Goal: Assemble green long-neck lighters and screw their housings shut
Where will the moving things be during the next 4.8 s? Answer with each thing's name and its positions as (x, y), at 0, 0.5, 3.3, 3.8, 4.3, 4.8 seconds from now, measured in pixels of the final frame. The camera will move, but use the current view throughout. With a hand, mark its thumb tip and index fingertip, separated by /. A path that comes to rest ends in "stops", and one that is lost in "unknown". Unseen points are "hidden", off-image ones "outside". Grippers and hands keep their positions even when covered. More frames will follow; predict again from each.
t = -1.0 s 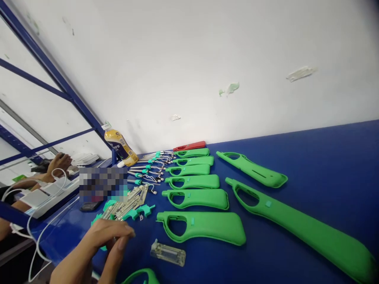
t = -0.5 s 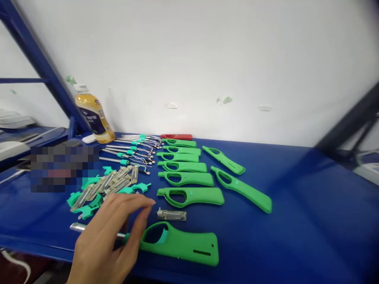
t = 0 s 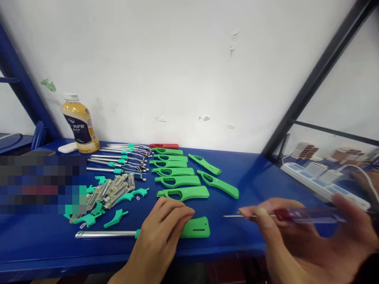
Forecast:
assembled green long-neck lighter: (185, 229) (185, 229) hidden hidden (179, 221) (173, 228)
screwdriver with clear and red handle: hidden (234, 205) (221, 192) (215, 191) (210, 189) (210, 196)

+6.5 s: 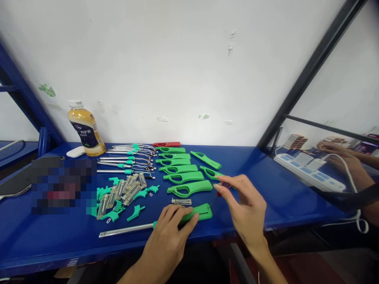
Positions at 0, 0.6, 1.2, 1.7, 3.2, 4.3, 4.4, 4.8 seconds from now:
assembled green long-neck lighter: (188, 216) (188, 216) (188, 216) (188, 216) hidden (253, 171) stops
screwdriver with clear and red handle: (219, 192) (216, 194) (223, 188) (217, 194) hidden hidden (221, 226) (222, 221)
green housing half, outer cover: (209, 173) (209, 173) (209, 173) (209, 173) (209, 173) (200, 223) (193, 223) (190, 218)
left hand: (182, 221)/(200, 216) (182, 221)/(199, 214) (182, 221)/(198, 212) (183, 221)/(198, 212) (156, 226)/(171, 219) (161, 234)/(170, 210) (161, 236)/(172, 213) (161, 226)/(173, 209)
right hand: (220, 186)/(217, 181) (221, 190)/(209, 185) (213, 187)/(216, 188) (218, 189)/(211, 188) unknown

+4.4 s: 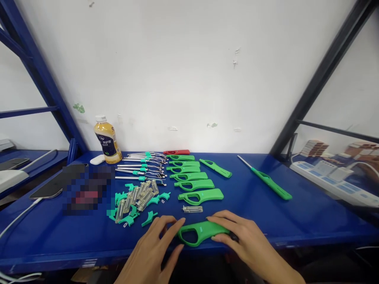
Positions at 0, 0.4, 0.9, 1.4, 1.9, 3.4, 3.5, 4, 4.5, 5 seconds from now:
screwdriver with clear and red handle: (234, 237) (235, 231) (247, 226) (259, 221) (250, 228) (238, 235) (239, 235) (237, 234) (237, 233) (241, 250)
green housing half, outer cover: (205, 231) (201, 225) (229, 205) (247, 192) stops
green housing half, hollow base: hidden (198, 239) (202, 228) (202, 228) (202, 227) (207, 231) stops
metal neck tube with teal collar and wires: (142, 178) (142, 178) (142, 178) (142, 177) hidden (168, 229) stops
left hand: (174, 242)/(184, 219) (174, 232)/(185, 216) (145, 183)/(146, 179) (140, 180)/(141, 172) unknown
right hand: (214, 234)/(203, 217) (215, 225)/(206, 211) unknown

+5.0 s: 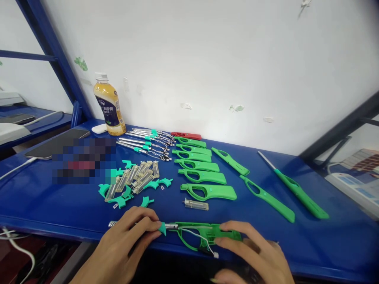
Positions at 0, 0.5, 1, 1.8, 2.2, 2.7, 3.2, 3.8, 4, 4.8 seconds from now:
screwdriver with clear and red handle: (253, 275) (248, 265) (243, 257) stops
metal neck tube with teal collar and wires: (162, 227) (162, 228) (162, 227) (128, 223) (128, 223) (128, 223) (128, 223) (128, 223) (128, 223) (135, 221)
teal plastic trigger: (146, 202) (146, 202) (146, 202) (146, 202) (161, 213) (183, 228) (187, 237) (195, 237) (196, 236) (200, 235)
left hand: (159, 225)/(161, 229) (154, 227)/(160, 230) (155, 227)/(159, 232) (147, 205)/(147, 198) unknown
right hand: (216, 266)/(217, 243) (221, 243)/(215, 239) (217, 240)/(211, 237) (218, 240)/(212, 235) (217, 237)/(212, 233) (217, 236)/(211, 233) (218, 237)/(212, 234) (217, 237)/(212, 235) stops

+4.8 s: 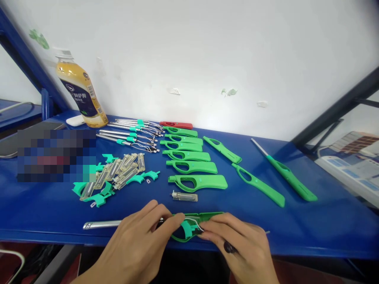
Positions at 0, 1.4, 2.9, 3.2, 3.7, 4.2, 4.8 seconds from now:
screwdriver with clear and red handle: (230, 247) (225, 241) (225, 240) (226, 242) stops
metal neck tube with teal collar and wires: (104, 224) (103, 222) (101, 231) (102, 230) (102, 229) (103, 227) (103, 226)
left hand: (160, 221)/(183, 220) (161, 210)/(180, 216) (180, 223)/(184, 222) (179, 222)/(185, 217) (179, 222)/(186, 219) (179, 225)/(186, 217) (182, 227)/(186, 217)
right hand: (205, 230)/(202, 229) (202, 224)/(198, 224) (202, 223)/(199, 225) (204, 223)/(197, 222) (205, 222)/(197, 224) (208, 222)/(199, 225) (204, 225)/(196, 226)

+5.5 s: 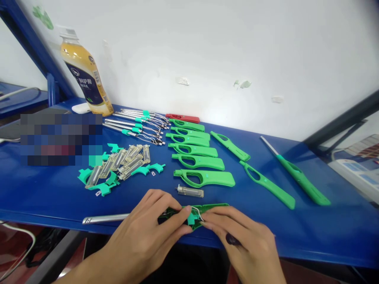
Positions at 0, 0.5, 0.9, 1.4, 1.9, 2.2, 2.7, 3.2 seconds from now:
screwdriver with clear and red handle: (233, 239) (233, 238) (238, 237) (262, 206) (225, 223) (220, 229) (251, 195) (216, 232)
green housing half, hollow base: (203, 211) (203, 212) (204, 214) (200, 222) (202, 222) (200, 222) (198, 220) (194, 219)
teal plastic trigger: (192, 218) (193, 218) (193, 218) (190, 221) (189, 222) (186, 221) stops
left hand: (184, 220)/(193, 212) (186, 220)/(193, 213) (183, 220)/(192, 216) (182, 225)/(190, 219) (181, 228)/(188, 224) (179, 228)/(185, 225) (178, 223)/(185, 227) (176, 226)/(183, 227)
right hand: (212, 221)/(200, 220) (214, 221)/(201, 221) (220, 214)/(204, 209) (215, 207)/(195, 211) (212, 210)/(195, 214) (216, 211)/(193, 215) (207, 210)/(192, 212) (205, 211)/(190, 205)

